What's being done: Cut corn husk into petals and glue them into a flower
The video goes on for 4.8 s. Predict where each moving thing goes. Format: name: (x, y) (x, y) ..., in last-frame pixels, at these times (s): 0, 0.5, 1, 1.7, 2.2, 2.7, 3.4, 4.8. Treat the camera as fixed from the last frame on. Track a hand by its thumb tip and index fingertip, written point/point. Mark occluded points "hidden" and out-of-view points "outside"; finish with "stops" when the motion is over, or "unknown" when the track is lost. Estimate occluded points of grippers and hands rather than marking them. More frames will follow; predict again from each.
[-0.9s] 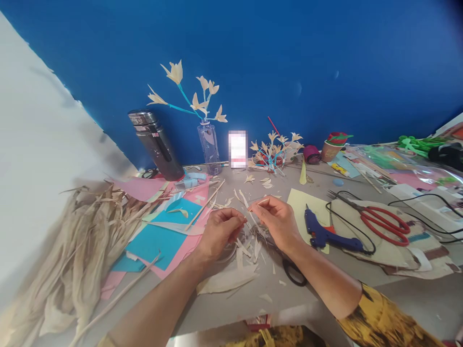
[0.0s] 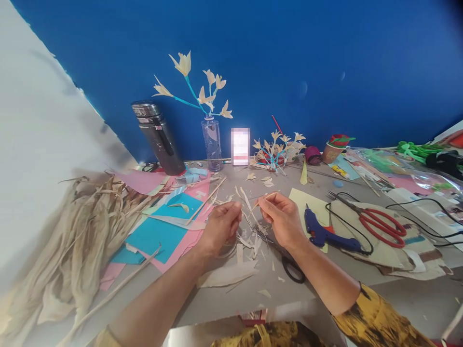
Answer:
thin twisted husk stem: (256, 205) (252, 209) (251, 211) (246, 211) (248, 210) (248, 208) (252, 210) (248, 214)
left hand: (245, 206)/(241, 220) (253, 214)/(250, 219) (252, 216)/(249, 218) (246, 210)/(248, 212) (246, 212)/(245, 212) (245, 212)/(245, 214) (248, 215)/(252, 217) (245, 219)/(243, 219)
right hand: (259, 200)/(261, 207) (257, 202)/(256, 208) (253, 204)/(256, 204) (245, 218)/(245, 215) (248, 214)/(248, 214) (247, 213)/(249, 214) (250, 216)/(250, 209) (249, 218)/(247, 212)

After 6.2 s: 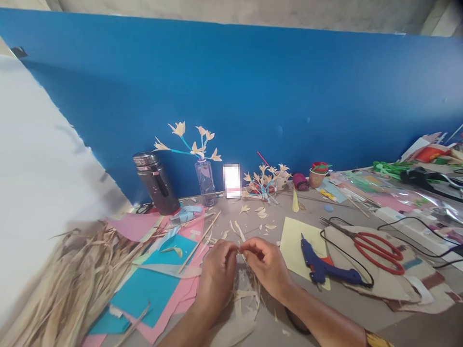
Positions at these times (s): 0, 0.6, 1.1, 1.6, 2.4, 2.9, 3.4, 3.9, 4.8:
thin twisted husk stem: (239, 251) (241, 248) (242, 252) (245, 253) (245, 252) (246, 250) (244, 250) (246, 251) (249, 255)
left hand: (233, 248)/(239, 255) (243, 248)/(236, 252) (247, 255)/(239, 254) (249, 257)/(243, 251) (247, 254)/(246, 250) (245, 251)/(241, 250) (242, 248)/(240, 250) (240, 246)/(237, 248) (244, 256)/(243, 264)
right hand: (245, 251)/(240, 251) (248, 250)/(246, 247) (249, 255)/(245, 252) (250, 255)/(249, 252) (252, 253)/(249, 252) (252, 251)/(251, 249) (249, 251)/(248, 248) (251, 252)/(250, 251) (253, 252)/(252, 247)

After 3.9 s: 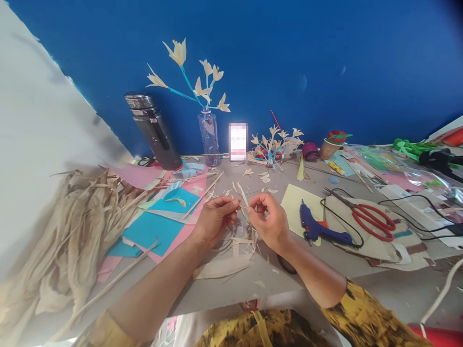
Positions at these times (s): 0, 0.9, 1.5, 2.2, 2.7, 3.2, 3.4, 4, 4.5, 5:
thin twisted husk stem: (247, 208) (250, 211) (258, 202) (240, 208) (241, 197) (238, 199) (241, 194) (239, 195) (242, 194) (262, 184)
narrow corn husk strip: (242, 194) (242, 194) (242, 194) (242, 194) (242, 194) (229, 190) (231, 179) (239, 192) stops
left hand: (242, 203)/(238, 205) (245, 212)/(243, 219) (240, 199)/(238, 203) (202, 177)/(203, 186) (210, 186)/(213, 189) (213, 193)/(217, 185) (225, 191)/(223, 193) (217, 179)/(214, 180) (240, 204)/(235, 207) (246, 216)/(241, 221)
right hand: (252, 210)/(251, 208) (254, 209)/(253, 205) (263, 198)/(259, 197) (241, 212)/(242, 205) (246, 201)/(243, 197) (243, 204)/(239, 203) (244, 199)/(241, 197) (241, 201)/(237, 197) (241, 189)/(240, 193) (258, 178)/(263, 190)

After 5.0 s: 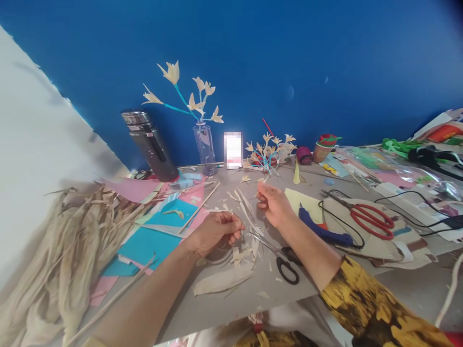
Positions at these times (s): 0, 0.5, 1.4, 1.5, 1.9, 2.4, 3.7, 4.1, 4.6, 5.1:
thin twisted husk stem: (259, 190) (238, 204) (242, 209) (243, 209) (243, 203) (240, 202) (238, 204) (233, 209) (235, 211) (234, 213)
left hand: (245, 223)/(241, 229) (233, 208)/(236, 221) (245, 220)/(240, 228) (245, 221)/(241, 228) (237, 210)/(236, 219) (233, 208)/(232, 216) (233, 209)/(236, 212) (232, 209)/(230, 211) (232, 212)/(238, 215) (232, 212)/(233, 217)
right hand: (255, 184)/(261, 195) (241, 196)/(237, 208) (237, 201)/(251, 215) (237, 202)/(250, 215) (251, 186)/(249, 194) (238, 200)/(239, 209) (237, 205)/(238, 212) (236, 212)/(231, 216) (236, 213)/(236, 217) (237, 215)/(237, 219)

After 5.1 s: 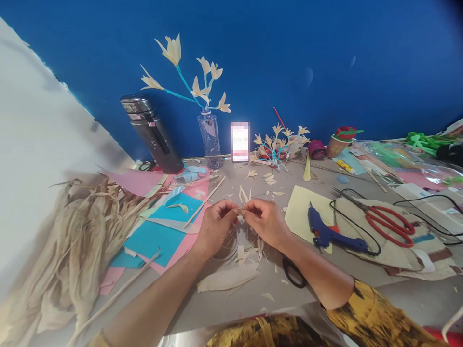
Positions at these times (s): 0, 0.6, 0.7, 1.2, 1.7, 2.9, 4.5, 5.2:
thin twisted husk stem: (240, 211) (242, 213) (242, 212) (241, 212) (238, 213) (241, 207) (238, 210) (239, 220)
left hand: (238, 211)/(238, 216) (245, 212)/(240, 218) (244, 211)/(239, 217) (243, 213)/(240, 220) (238, 216)/(235, 217) (243, 210)/(245, 214) (238, 204)/(235, 207) outside/(195, 345)
right hand: (243, 213)/(243, 218) (246, 215)/(247, 219) (245, 213)/(244, 215) (246, 210)/(245, 217) (244, 215)/(239, 218) (241, 206)/(240, 207) (240, 212)/(243, 223) (242, 220)/(240, 225)

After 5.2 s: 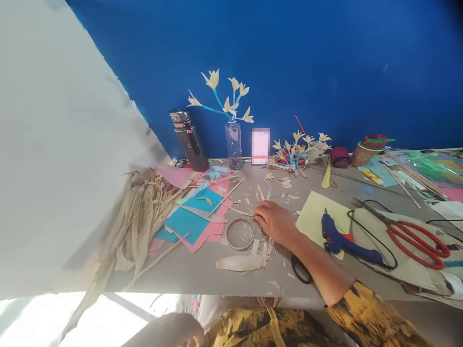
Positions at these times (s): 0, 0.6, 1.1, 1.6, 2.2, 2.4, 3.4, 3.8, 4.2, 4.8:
thin twisted husk stem: (254, 217) (270, 204) (271, 206) (274, 191) (265, 202) (265, 202) (265, 202) (265, 202) hidden hidden
wide corn husk piece: hidden hidden hidden hidden hidden hidden hidden (259, 178) (270, 203) (269, 218)
left hand: (209, 315)/(215, 299) (197, 246)/(198, 264) (216, 214)/(221, 216) (244, 203)/(245, 206) (261, 212)/(267, 215) (243, 194)/(250, 194) (216, 168)/(219, 175) (260, 196)/(256, 200) (271, 218)/(265, 224) (268, 218)/(263, 226)
right hand: (257, 216)/(254, 220) (273, 196)/(267, 197) (278, 187)/(281, 201) (280, 185)/(277, 189) (321, 175)/(299, 193) (370, 185)/(349, 209) (293, 242)/(295, 259) (278, 216)/(278, 220) (270, 212)/(272, 222) (270, 213)/(278, 225)

